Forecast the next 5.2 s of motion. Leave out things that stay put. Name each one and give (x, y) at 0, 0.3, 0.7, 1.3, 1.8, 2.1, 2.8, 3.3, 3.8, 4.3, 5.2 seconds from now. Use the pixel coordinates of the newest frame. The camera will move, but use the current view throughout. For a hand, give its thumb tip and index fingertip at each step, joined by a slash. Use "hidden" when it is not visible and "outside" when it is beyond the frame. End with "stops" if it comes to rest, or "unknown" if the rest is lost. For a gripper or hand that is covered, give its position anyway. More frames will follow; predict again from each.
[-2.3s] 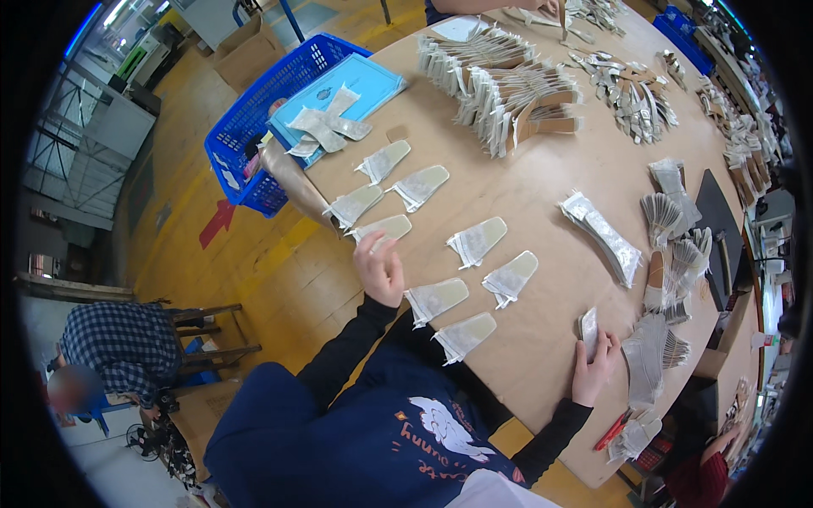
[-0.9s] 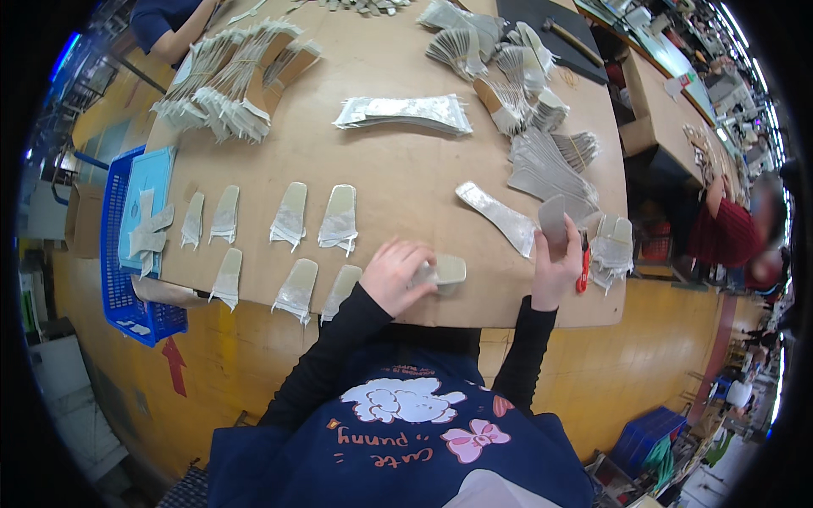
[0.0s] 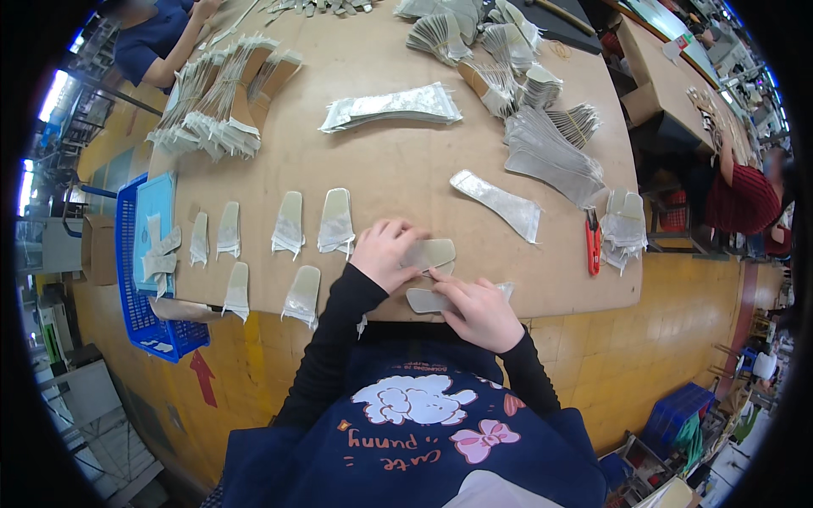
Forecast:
short tapered fabric piece: (428, 251) (409, 229) (429, 216) (436, 241) (431, 240) (433, 241) (429, 240) stops
short tapered fabric piece: (429, 268) (429, 268) (429, 268) (429, 268) (429, 268) (429, 268) (429, 268) (429, 268) (436, 286) (457, 279) (470, 279)
long curved grey fabric piece: (455, 300) (459, 301) (488, 286) (495, 255) (481, 249) (486, 247) (475, 249) (474, 247) (484, 251) stops
long curved grey fabric piece: (498, 203) (498, 203) (498, 203) (498, 203) (498, 203) (498, 203) (498, 203) (498, 203) (534, 210) (484, 302) (486, 286)
left hand: (413, 262)/(416, 229) (397, 246)/(405, 226) (425, 256)/(426, 228) (431, 249)/(434, 222) (428, 236)/(427, 223) (430, 238)/(427, 223) (430, 238)/(427, 225) (437, 237)/(427, 223) (424, 290)/(421, 265) (438, 287)/(436, 267) (466, 275)/(470, 242)
right hand: (451, 308)/(441, 290) (462, 309)/(447, 295) (486, 298)/(487, 273) (493, 258)/(494, 241) (476, 244)/(476, 236) (481, 243)/(480, 237) (468, 243)/(467, 238) (471, 235)/(474, 225) (548, 218)/(549, 206) (488, 301)/(489, 295) (484, 289)/(483, 286)

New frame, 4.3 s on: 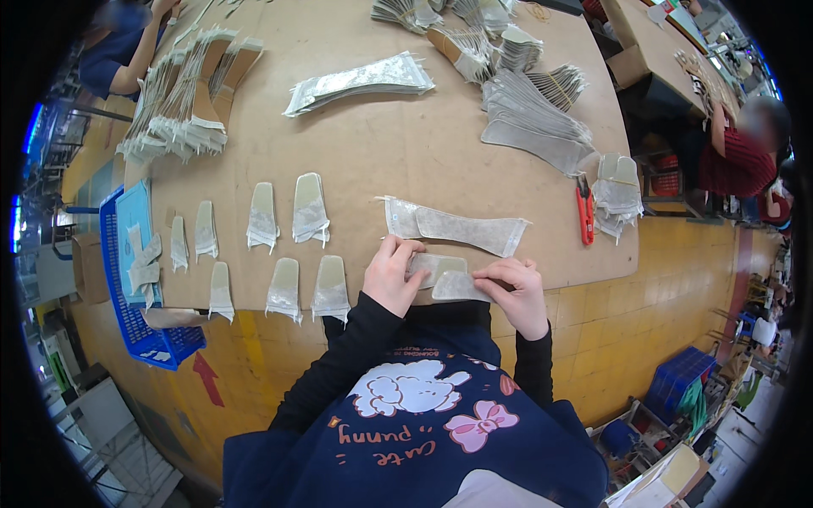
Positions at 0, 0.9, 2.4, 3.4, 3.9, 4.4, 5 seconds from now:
short tapered fabric piece: (406, 218) (404, 219) (367, 120) (315, 93) hidden hidden hidden
short tapered fabric piece: (434, 269) (450, 267) (367, 129) (311, 98) hidden hidden hidden
long curved grey fabric piece: (470, 231) (474, 229) (412, 132) (358, 86) hidden hidden hidden
long curved grey fabric piece: (473, 286) (474, 268) (411, 140) (356, 91) hidden hidden hidden
long curved grey fabric piece: hidden hidden hidden hidden (525, 144) (520, 160) (497, 184)
long curved grey fabric piece: hidden hidden hidden hidden (531, 137) (524, 152) (482, 172)
left hand: (424, 272)/(420, 251) (452, 257)/(453, 222) (440, 264)/(443, 256) (442, 275)/(448, 267) (449, 278)/(454, 273) (451, 281)/(455, 272) (458, 283)/(462, 270)
right hand: (477, 283)/(478, 277) (472, 270)/(471, 268) (436, 144)/(418, 120) (358, 98)/(347, 55) (529, 161)/(533, 138) (524, 174)/(532, 161) (516, 184)/(514, 178)

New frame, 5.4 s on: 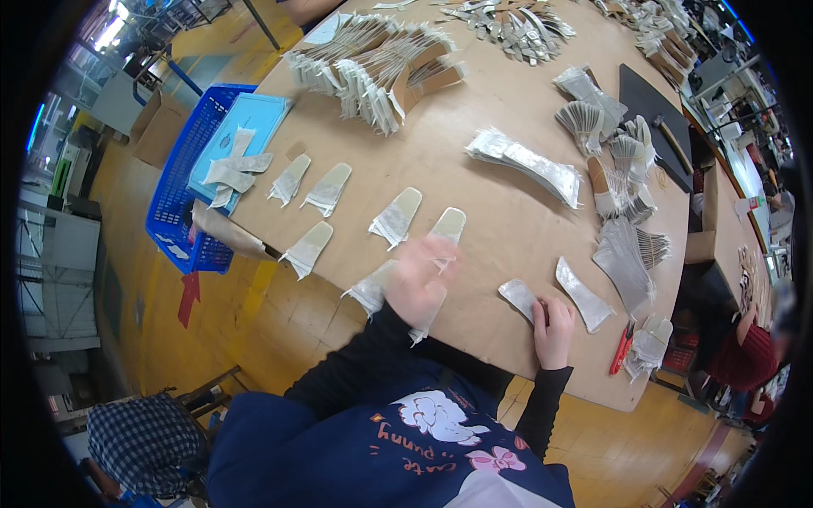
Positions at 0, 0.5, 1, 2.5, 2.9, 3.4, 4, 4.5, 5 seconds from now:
long curved grey fabric piece: (523, 302) (531, 305) (582, 328) (542, 333) (542, 330) (584, 323) stops
long curved grey fabric piece: (582, 295) (582, 295) (582, 295) (582, 295) (582, 295) (566, 305) (514, 330) (504, 325) (497, 323)
short tapered fabric piece: (396, 216) (392, 213) (522, 287) (520, 311) (518, 311) (574, 274) stops
short tapered fabric piece: hidden hidden (491, 306) (461, 294) (461, 294) (474, 298) (476, 299) (468, 293) (465, 291)
left hand: (453, 273)/(449, 262) (395, 228)/(382, 219) (497, 301)/(503, 287) (520, 312)/(515, 307) (520, 316)/(517, 309) (456, 310)/(477, 292) (464, 294)/(469, 285) (465, 293)/(470, 275) (471, 294)/(471, 274)
right hand: (537, 304)/(540, 301) (545, 311)/(546, 309) (590, 328)/(590, 322) (543, 337)/(549, 330) (551, 327)/(556, 318) (567, 318)/(570, 311) (519, 323)/(519, 316) (511, 320)/(510, 316) (501, 320)/(502, 316)

